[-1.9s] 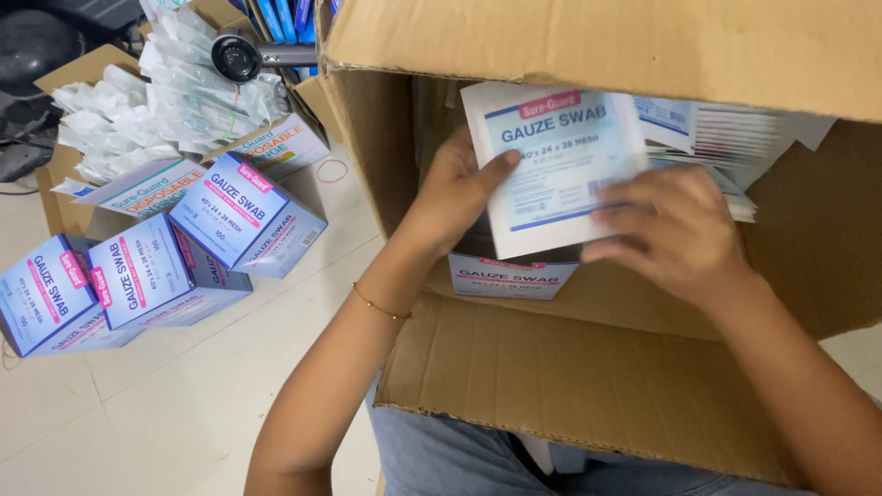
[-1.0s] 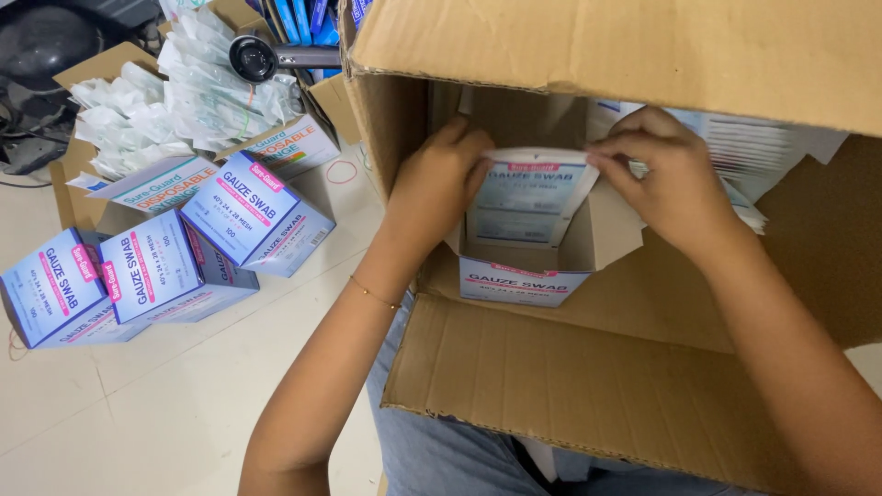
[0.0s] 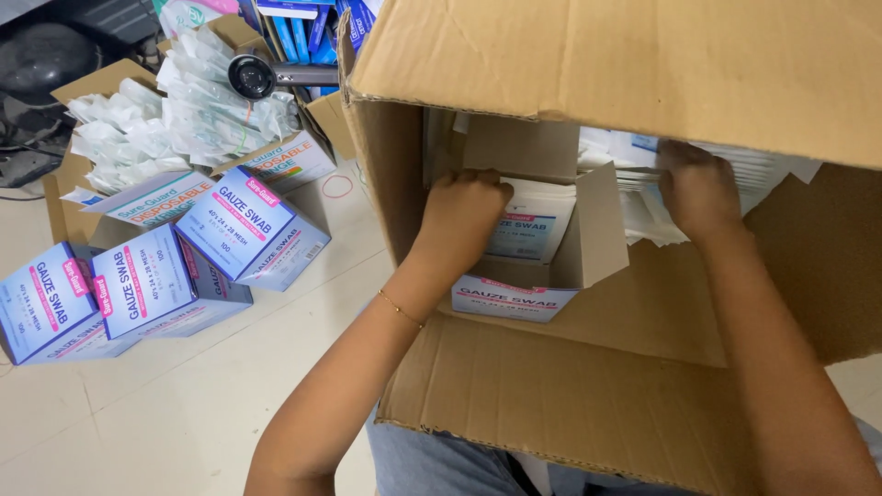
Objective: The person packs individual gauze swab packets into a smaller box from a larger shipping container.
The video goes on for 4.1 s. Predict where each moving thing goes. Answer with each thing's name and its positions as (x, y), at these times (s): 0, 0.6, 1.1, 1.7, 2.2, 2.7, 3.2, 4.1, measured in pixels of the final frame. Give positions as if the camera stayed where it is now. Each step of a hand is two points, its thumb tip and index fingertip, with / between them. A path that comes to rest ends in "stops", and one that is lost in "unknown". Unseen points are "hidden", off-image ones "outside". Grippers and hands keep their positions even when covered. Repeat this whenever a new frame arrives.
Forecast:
gauze swab packet: hidden (622, 159) (654, 228) (704, 205) (592, 201) (476, 207) (497, 232) (514, 247)
left hand: (483, 205)/(493, 204) (535, 164)/(511, 141) (544, 176)/(529, 150) (549, 199)/(546, 163) (544, 198)/(561, 187) (456, 180)/(487, 144) (465, 198)/(470, 202) (530, 215)/(524, 203)
right hand: (666, 175)/(662, 152) (632, 196)/(641, 207) (654, 181)/(674, 183) (754, 157)/(764, 149) (684, 185)/(687, 180) (595, 170)/(588, 155) (553, 205)/(562, 198) (689, 184)/(670, 162)

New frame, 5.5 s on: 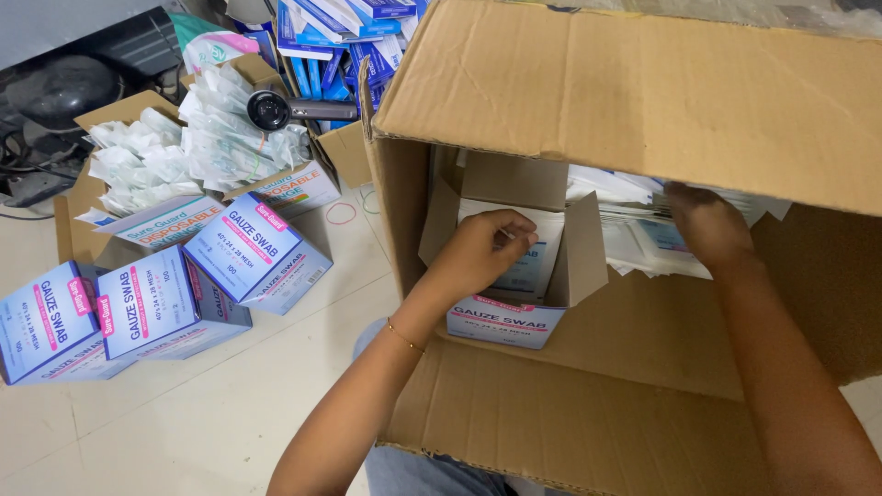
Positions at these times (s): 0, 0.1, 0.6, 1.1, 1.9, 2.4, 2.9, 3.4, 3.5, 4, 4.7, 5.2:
small open gauze swab box: (509, 285) (509, 285) (509, 285) (509, 285) (512, 277) (516, 289) (507, 257) stops
gauze swab packet: hidden hidden (607, 200) (511, 201) (516, 253) (503, 249) stops
left hand: (532, 239)/(532, 233) (531, 240)/(531, 233) (519, 185)/(532, 189) (483, 184)/(452, 127) (485, 246)/(488, 209) (461, 275)/(456, 227) (457, 251)/(447, 202) (455, 261)/(446, 209) (455, 261)/(447, 208) (457, 253)/(442, 198) (470, 243)/(448, 190) (483, 202)/(474, 175)
right hand: (669, 200)/(669, 191) (680, 200)/(678, 185) (641, 216)/(645, 216) (587, 192)/(594, 161) (573, 255)/(566, 231) (560, 314)/(584, 234) (565, 242)/(593, 198) (485, 278)/(479, 267) (484, 272)/(477, 259) (484, 273)/(472, 256) (675, 266)/(665, 257) (725, 255)/(720, 250)

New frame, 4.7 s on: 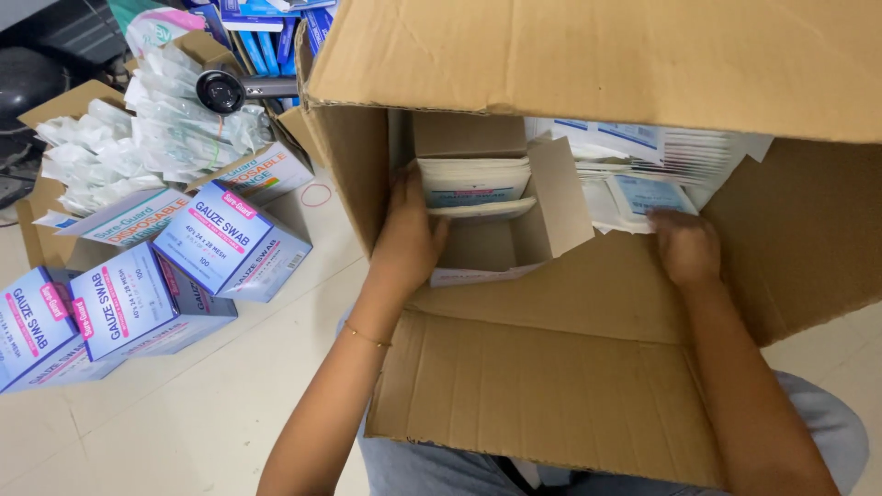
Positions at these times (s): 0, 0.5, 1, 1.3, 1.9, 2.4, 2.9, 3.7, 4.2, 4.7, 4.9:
gauze swab packet: (652, 197) (663, 196) (692, 167) (610, 168) (521, 158) (485, 177) (475, 199) (516, 192) stops
gauze swab packet: hidden hidden hidden hidden hidden (662, 198) (662, 198) (662, 198) (695, 179) (740, 166) (876, 137)
left hand: (445, 216)/(417, 162) (454, 172)/(443, 144) (443, 184)/(453, 171) (467, 175)/(469, 174) (463, 147)/(465, 169) (465, 187)/(451, 172) (445, 179)/(452, 166) (475, 201)/(471, 191) (520, 208)/(517, 200) (532, 212)/(529, 205) (547, 216)/(546, 223)
right hand: (658, 223)/(648, 216) (707, 208)/(702, 204) (741, 175)/(757, 163) (681, 152)/(674, 145) (582, 152)/(583, 139) (535, 153)/(522, 139) (510, 175)/(503, 155) (670, 220)/(668, 204) (660, 220)/(666, 218) (693, 196)/(699, 192) (736, 197)/(747, 196)

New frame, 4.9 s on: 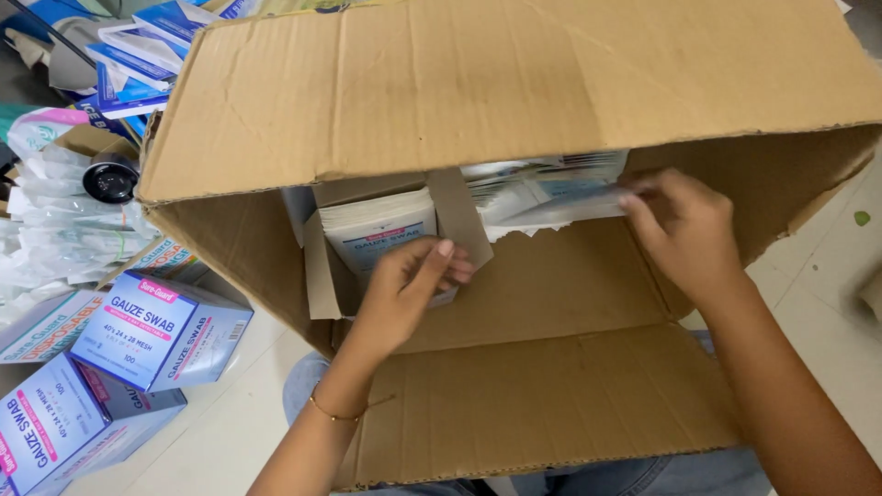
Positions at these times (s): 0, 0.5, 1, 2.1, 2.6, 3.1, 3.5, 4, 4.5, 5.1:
gauze swab packet: (565, 207) hidden (401, 239) (345, 267) (377, 247) (377, 247) (377, 247) hidden hidden hidden
gauze swab packet: hidden hidden hidden hidden hidden hidden (507, 213) (310, 259) (268, 282) (335, 277)
left hand: (451, 251)/(457, 254) (499, 267)/(498, 233) (367, 232)/(355, 217) (344, 248)/(354, 240) (400, 226)/(391, 208) (504, 220)/(496, 204) (483, 201)/(477, 177) (347, 238)/(304, 180) (326, 245)/(319, 215) (349, 256)/(355, 248)
right hand: (625, 192)/(637, 188) (670, 233)/(648, 200) (516, 193)/(517, 185) (433, 221)/(437, 220) (513, 167)/(511, 149) (570, 159)/(567, 139) (558, 267)/(555, 228) (477, 188)/(474, 166) (444, 196)/(444, 191) (431, 232)/(430, 226)

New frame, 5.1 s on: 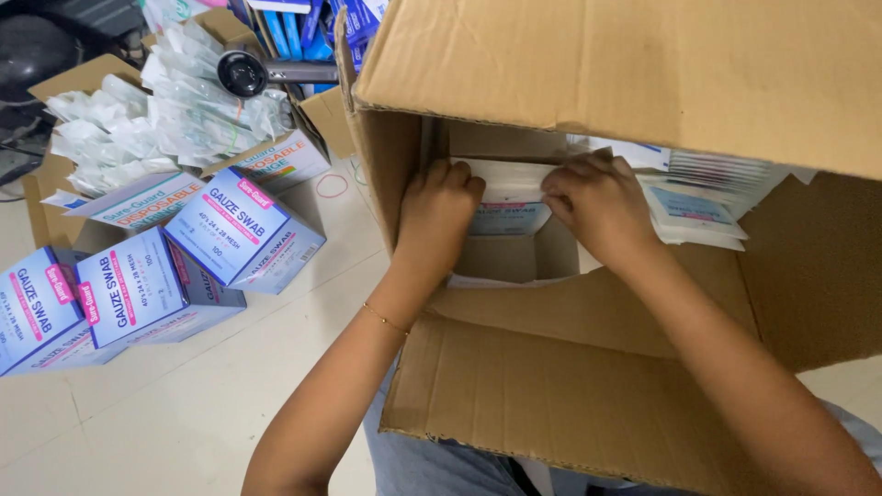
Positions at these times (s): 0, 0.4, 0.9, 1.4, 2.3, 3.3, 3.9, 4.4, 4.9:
gauze swab packet: (510, 211) (519, 194) (519, 194) (519, 194) hidden hidden hidden hidden hidden
gauze swab packet: hidden hidden hidden (669, 181) (674, 196) (531, 190) (517, 205) (473, 199) (473, 199)
gauze swab packet: hidden hidden hidden hidden hidden (674, 165) (674, 165) (648, 167) (662, 176)
left hand: (463, 201)/(470, 195) (490, 211)/(497, 199) (574, 224)/(577, 208) (593, 230)/(597, 210) (590, 210)/(589, 137) (465, 188)/(464, 168) (452, 203)/(466, 187) (515, 201)/(511, 187) (563, 214)/(558, 192)
right hand: (552, 199)/(554, 192) (635, 173)/(647, 133) (633, 151)/(633, 137) (695, 179)/(692, 180) (718, 213)/(798, 136) (580, 175)/(585, 160) (563, 192)/(567, 193) (669, 157)/(690, 157) (696, 162)/(688, 175)

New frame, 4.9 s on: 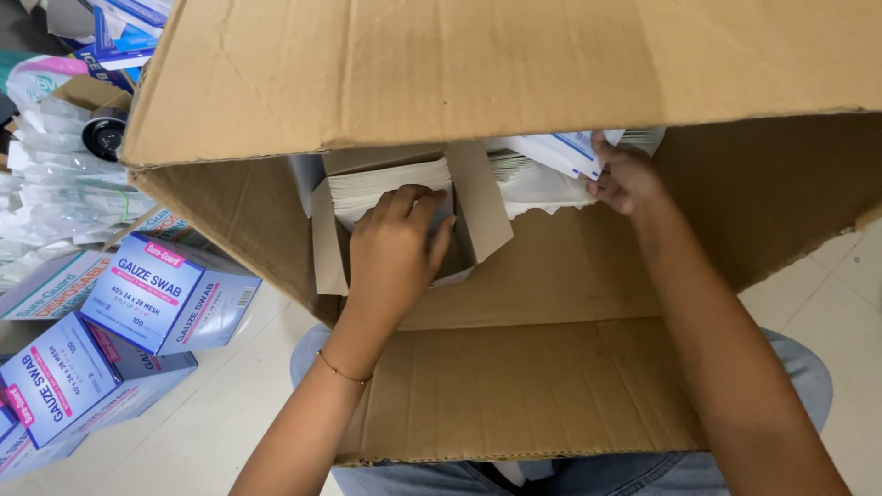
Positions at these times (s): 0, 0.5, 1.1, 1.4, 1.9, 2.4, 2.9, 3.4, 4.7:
gauze swab packet: (562, 152) (549, 166) (346, 192) (330, 208) (345, 238) stops
gauze swab packet: hidden hidden hidden hidden (536, 138) (538, 144) (551, 152) (555, 152) (531, 188)
left hand: (448, 219)/(438, 199) (454, 201)/(428, 152) (337, 201)/(295, 135) (334, 198)/(325, 159) (355, 224)/(361, 215) (393, 215)/(391, 201) (459, 207)/(458, 187) (487, 191)/(464, 150) (470, 203)/(454, 153)
right hand: (595, 130)/(593, 143) (602, 149)/(594, 131) (467, 163)/(474, 114) (469, 163)/(481, 126) (449, 197)/(455, 188) (577, 123)/(591, 111) (588, 138)/(590, 149) (619, 121)/(612, 122) (586, 206)/(587, 170)

